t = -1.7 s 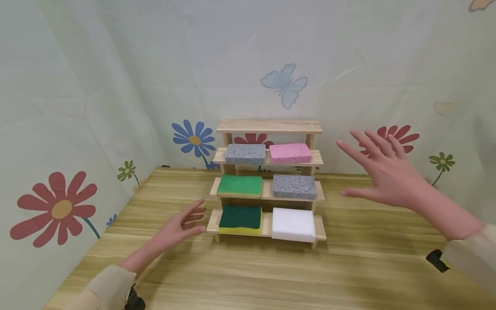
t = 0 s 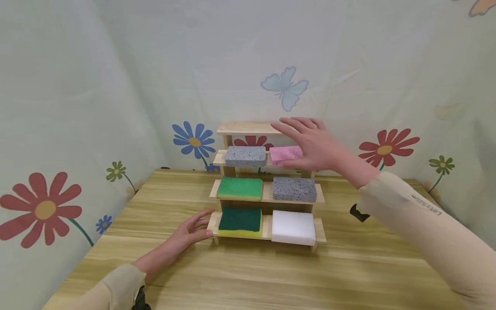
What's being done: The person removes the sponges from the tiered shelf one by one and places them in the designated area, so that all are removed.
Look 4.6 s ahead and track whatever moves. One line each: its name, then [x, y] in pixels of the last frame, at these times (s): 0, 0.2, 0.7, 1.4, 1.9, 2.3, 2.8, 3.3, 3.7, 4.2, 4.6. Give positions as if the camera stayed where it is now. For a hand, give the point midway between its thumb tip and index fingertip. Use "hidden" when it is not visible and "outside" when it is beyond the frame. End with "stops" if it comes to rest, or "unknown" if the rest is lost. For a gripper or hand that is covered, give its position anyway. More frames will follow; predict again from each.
blue-gray speckled sponge: [246, 156] [246, 156] [246, 156] [246, 156] [244, 157] [244, 156] [243, 154] [255, 150] [271, 147] [287, 145] [307, 145]
right hand: [269, 146] [261, 144] [242, 145] [235, 152] [237, 154] [238, 156] [235, 153] [248, 150] [263, 148] [279, 147] [301, 147]

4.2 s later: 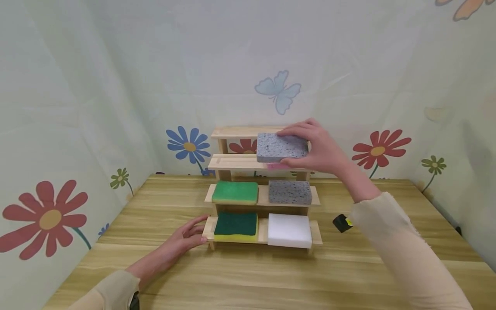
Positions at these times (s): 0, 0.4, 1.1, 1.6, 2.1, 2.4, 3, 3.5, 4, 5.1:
blue-gray speckled sponge: [281, 147] [301, 147] [335, 152] [347, 156] [344, 167] [343, 170] [336, 185] [335, 192] stops
right hand: [274, 149] [295, 149] [326, 154] [338, 159] [336, 169] [335, 171] [328, 183] [328, 189] stops

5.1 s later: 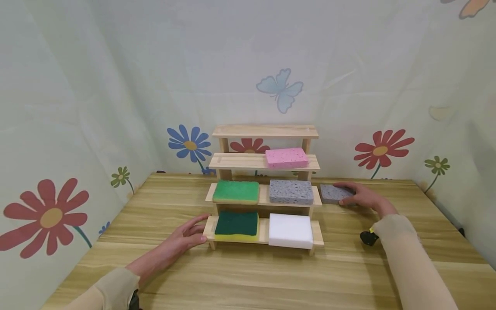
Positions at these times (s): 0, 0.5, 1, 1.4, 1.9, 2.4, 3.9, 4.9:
right hand: [328, 192] [328, 192] [329, 188] [330, 178] [327, 160] [307, 154] [280, 158] [281, 160]

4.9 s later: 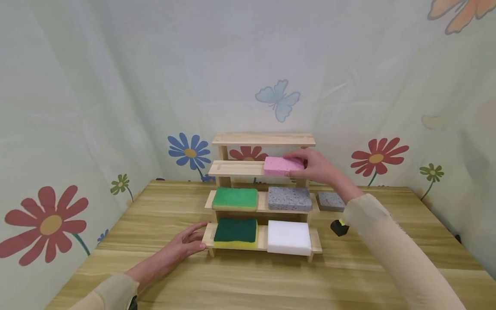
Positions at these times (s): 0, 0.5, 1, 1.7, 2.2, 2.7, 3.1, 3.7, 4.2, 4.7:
pink sponge: [284, 166] [289, 163] [302, 160] [348, 162] [374, 169] [380, 180] [378, 190] [376, 198] [378, 203] [378, 204]
right hand: [279, 167] [283, 164] [297, 161] [340, 165] [363, 170] [372, 179] [371, 189] [367, 196] [369, 202] [365, 202]

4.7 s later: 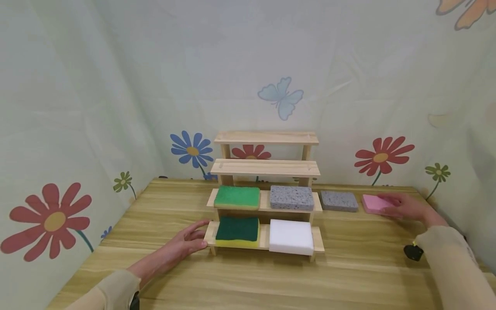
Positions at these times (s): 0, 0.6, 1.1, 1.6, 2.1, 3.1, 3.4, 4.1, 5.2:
right hand: [368, 201] [368, 202] [368, 202] [368, 202] [363, 190] [323, 156] [303, 158] [265, 169] [232, 186]

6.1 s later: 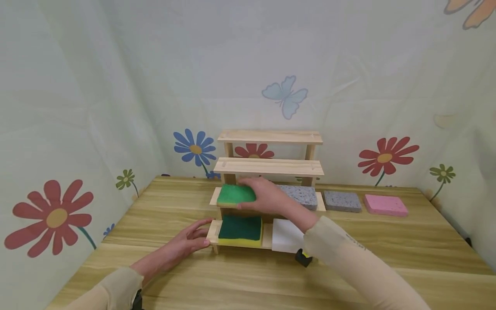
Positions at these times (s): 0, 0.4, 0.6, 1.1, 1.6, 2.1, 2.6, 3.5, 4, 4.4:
bright green and yellow sponge: [239, 195] [238, 195] [239, 194] [260, 189] [297, 186] [328, 191] [350, 198] [355, 214] [351, 224] [348, 227]
right hand: [232, 193] [233, 194] [233, 193] [253, 188] [289, 185] [319, 189] [341, 197] [346, 212] [342, 221] [338, 225]

